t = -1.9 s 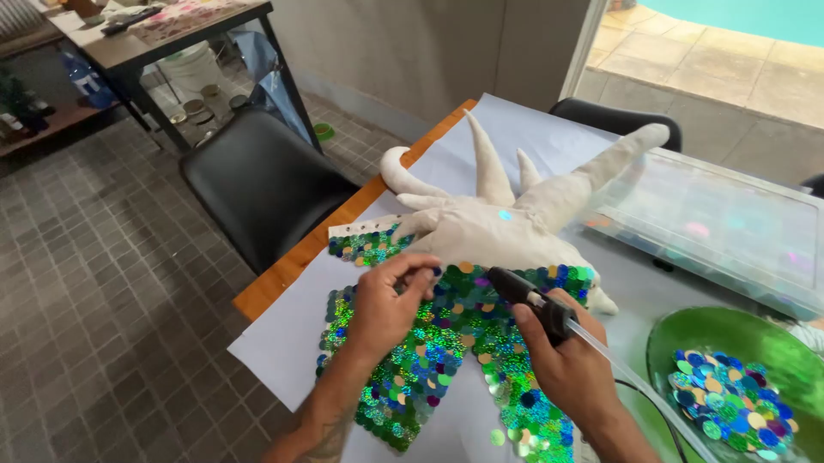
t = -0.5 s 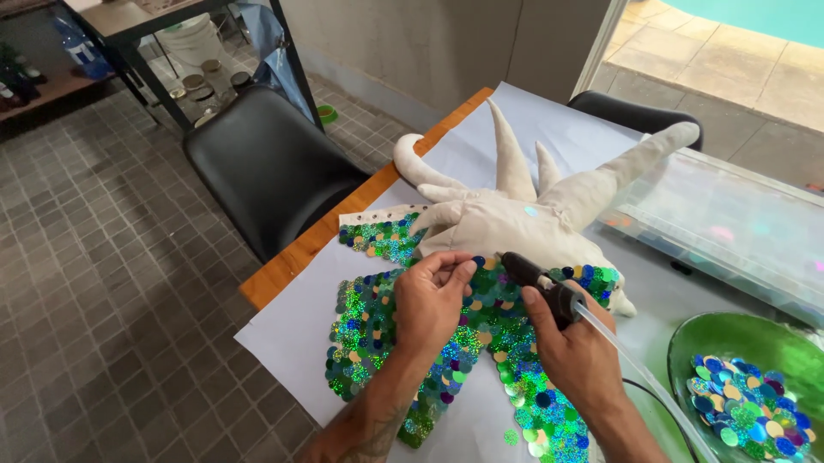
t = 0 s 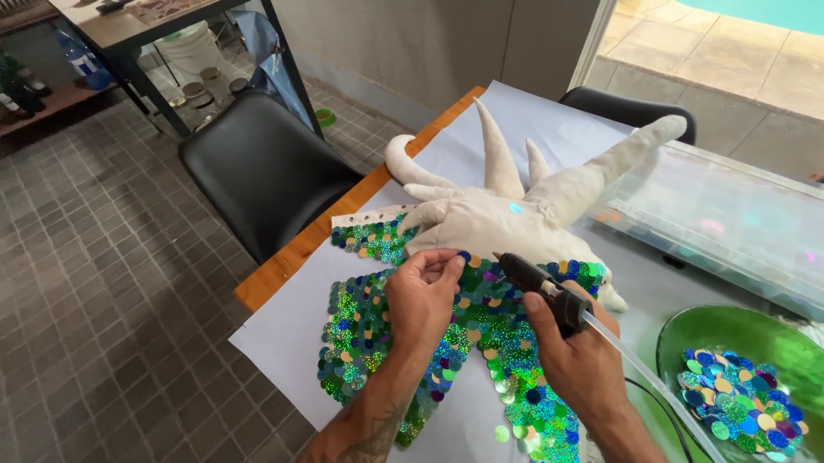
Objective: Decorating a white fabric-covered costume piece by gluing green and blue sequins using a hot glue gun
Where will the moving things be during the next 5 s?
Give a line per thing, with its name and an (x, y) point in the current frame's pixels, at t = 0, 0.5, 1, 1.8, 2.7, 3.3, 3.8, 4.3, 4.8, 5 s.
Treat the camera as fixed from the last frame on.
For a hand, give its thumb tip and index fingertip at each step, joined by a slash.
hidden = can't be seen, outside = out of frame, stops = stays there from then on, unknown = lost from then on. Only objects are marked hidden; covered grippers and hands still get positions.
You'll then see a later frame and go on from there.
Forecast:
black hot glue gun: (543, 289) (572, 293) (674, 294) (652, 292) (683, 292) (690, 294) (757, 299) (808, 305) stops
left hand: (462, 261)/(459, 258) (465, 256)/(437, 261) (419, 240)/(408, 201) (466, 257)/(476, 189) (469, 257)/(485, 192) (463, 263)/(481, 191) (469, 263)/(492, 193) (547, 278)/(556, 199) (549, 261)/(545, 208) (553, 267)/(550, 206)
right hand: (533, 297)/(546, 326) (556, 303)/(550, 316) (670, 302)/(640, 281) (650, 304)/(625, 284) (678, 302)/(654, 275) (684, 306)/(653, 278) (747, 316)/(713, 280) (809, 323)/(750, 281) stops

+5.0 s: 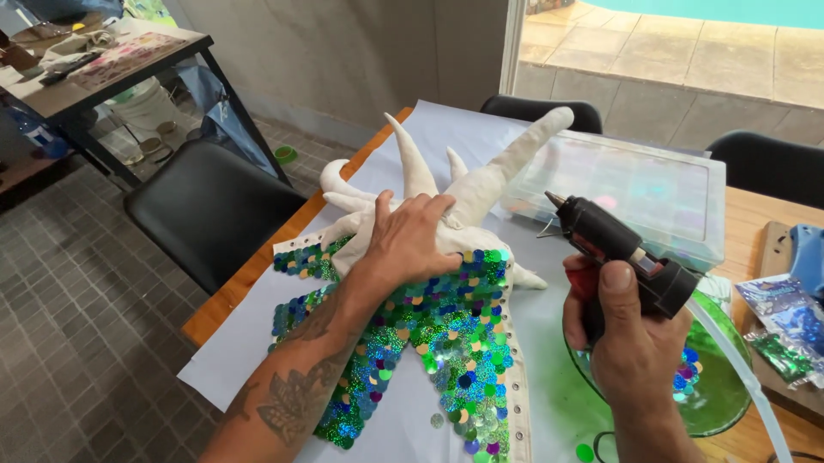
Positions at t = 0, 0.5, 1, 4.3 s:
black hot glue gun: (621, 251) (618, 249) (609, 229) (557, 249)
left hand: (459, 259)/(452, 205) (477, 255)/(453, 202) (390, 225)/(376, 201) (427, 456)/(421, 446)
right hand: (614, 266)/(589, 236) (611, 262)/(589, 239) (557, 259)/(566, 239) (531, 269)/(544, 256)

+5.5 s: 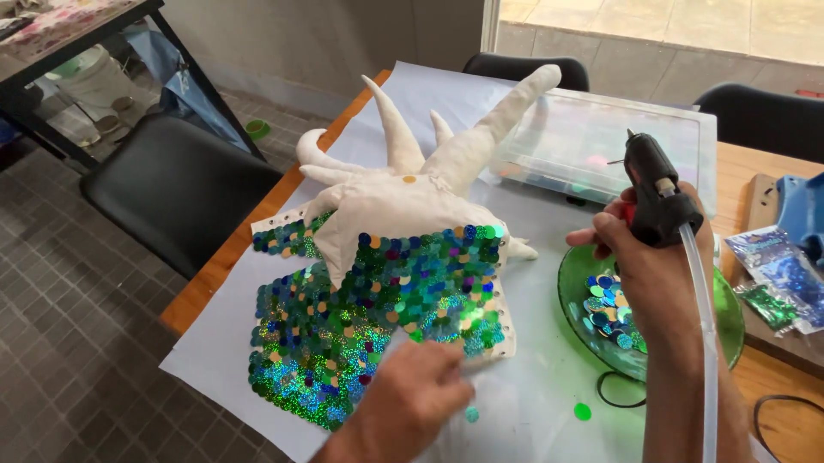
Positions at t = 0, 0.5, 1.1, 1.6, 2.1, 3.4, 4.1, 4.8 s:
black hot glue gun: (657, 188) (660, 189) (634, 195) (552, 218) (510, 240) (539, 228) (490, 262) (493, 245)
white horned costume piece with sequins: (404, 229) (404, 225) (403, 222) (403, 222) (403, 222) (396, 221) (375, 227) (373, 224)
left hand: (473, 376)/(461, 377) (472, 429)/(451, 420) (431, 422)/(430, 434) (384, 370)/(393, 354) (349, 290)/(350, 284) (330, 220)/(331, 217) (415, 293)/(424, 278) unknown
right hand: (598, 214)/(629, 198) (603, 214)/(632, 199) (583, 221)/(606, 208) (519, 239)/(530, 233) (480, 253)/(489, 251) (494, 248)/(516, 245) (463, 268)/(481, 270) (462, 258)/(481, 261)

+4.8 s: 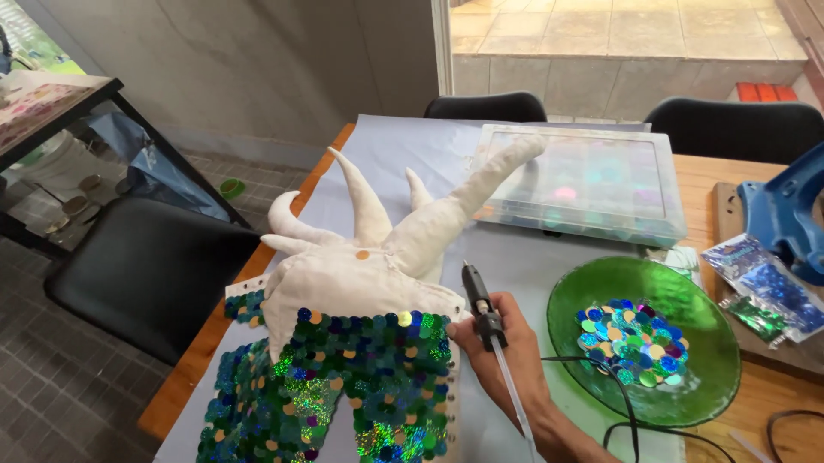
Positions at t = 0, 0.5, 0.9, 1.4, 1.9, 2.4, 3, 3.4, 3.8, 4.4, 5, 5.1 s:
black hot glue gun: (482, 306) (510, 293) (522, 303) (520, 312) (514, 310) (504, 307) (502, 306) (502, 307) (504, 306) (517, 296) (522, 292) (523, 292)
white horned costume piece with sequins: (355, 304) (364, 305) (364, 305) (364, 305) (364, 305) (364, 305) (367, 303) (370, 303) (372, 302) stops
right hand: (453, 324)/(473, 324) (485, 310)/(499, 312) (507, 312)/(529, 361) (508, 308)/(530, 365) (501, 309)/(533, 363) (494, 305)/(519, 351) (491, 302)/(517, 349) (490, 305)/(517, 351) (491, 304)/(518, 347) (504, 296)/(535, 338) stops

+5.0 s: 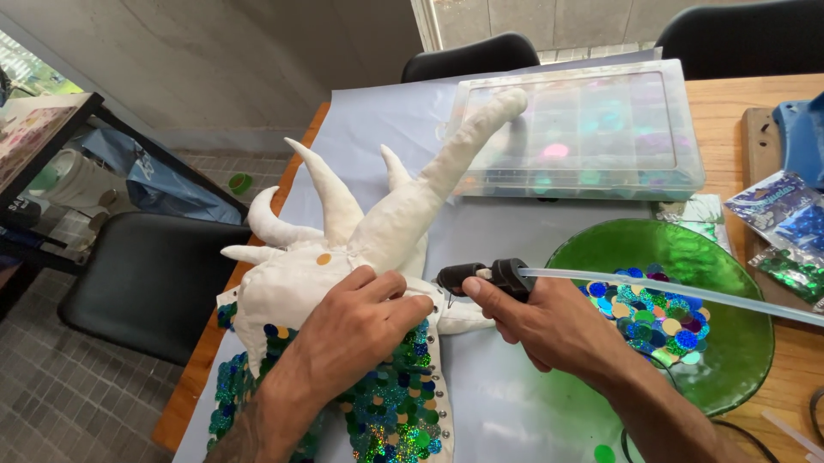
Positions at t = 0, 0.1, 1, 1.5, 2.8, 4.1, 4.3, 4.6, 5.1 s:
black hot glue gun: (488, 278) (488, 278) (518, 256) (519, 256) (668, 214) (698, 202) (699, 200) (688, 204) (484, 290)
left hand: (404, 294)/(412, 313) (401, 296)/(412, 315) (393, 319)/(414, 314) (388, 316)/(417, 302) (575, 327)/(582, 334) (630, 303)/(620, 310) (630, 316)/(632, 300) (608, 315)/(604, 302) (408, 344)/(410, 336)
right hand: (469, 279)/(511, 330) (469, 278)/(510, 329) (501, 256)/(516, 318) (504, 254)/(513, 311) (662, 205)/(622, 265) (688, 193)/(637, 257) (690, 191)/(640, 256) (680, 195)/(634, 255) (469, 293)/(517, 352)

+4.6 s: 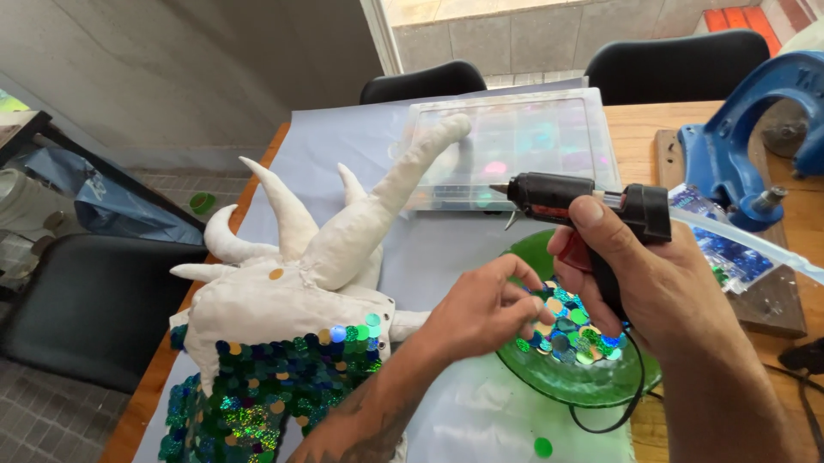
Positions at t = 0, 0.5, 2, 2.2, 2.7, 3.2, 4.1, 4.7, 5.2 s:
black hot glue gun: (588, 207) (426, 293) (403, 298) (402, 299) (403, 294) (403, 298) (420, 279) stops
green sequin: (537, 295) hidden hidden hidden hidden hidden (354, 310) (363, 319) hidden
left hand: (538, 311)/(537, 300) (357, 347)/(358, 340) (324, 342)/(334, 344) (326, 344)/(335, 348) (327, 348)/(339, 343) (330, 322)/(328, 316) (347, 315)/(349, 305) (358, 318)/(356, 321) (360, 315)/(358, 310)
right hand: (580, 199)/(551, 254) (414, 296)/(457, 349) (383, 305)/(431, 336) (383, 306)/(428, 334) (386, 299)/(425, 333) (383, 302)/(425, 337) (401, 281)/(437, 324) (401, 285)/(442, 319) (398, 290)/(447, 316)

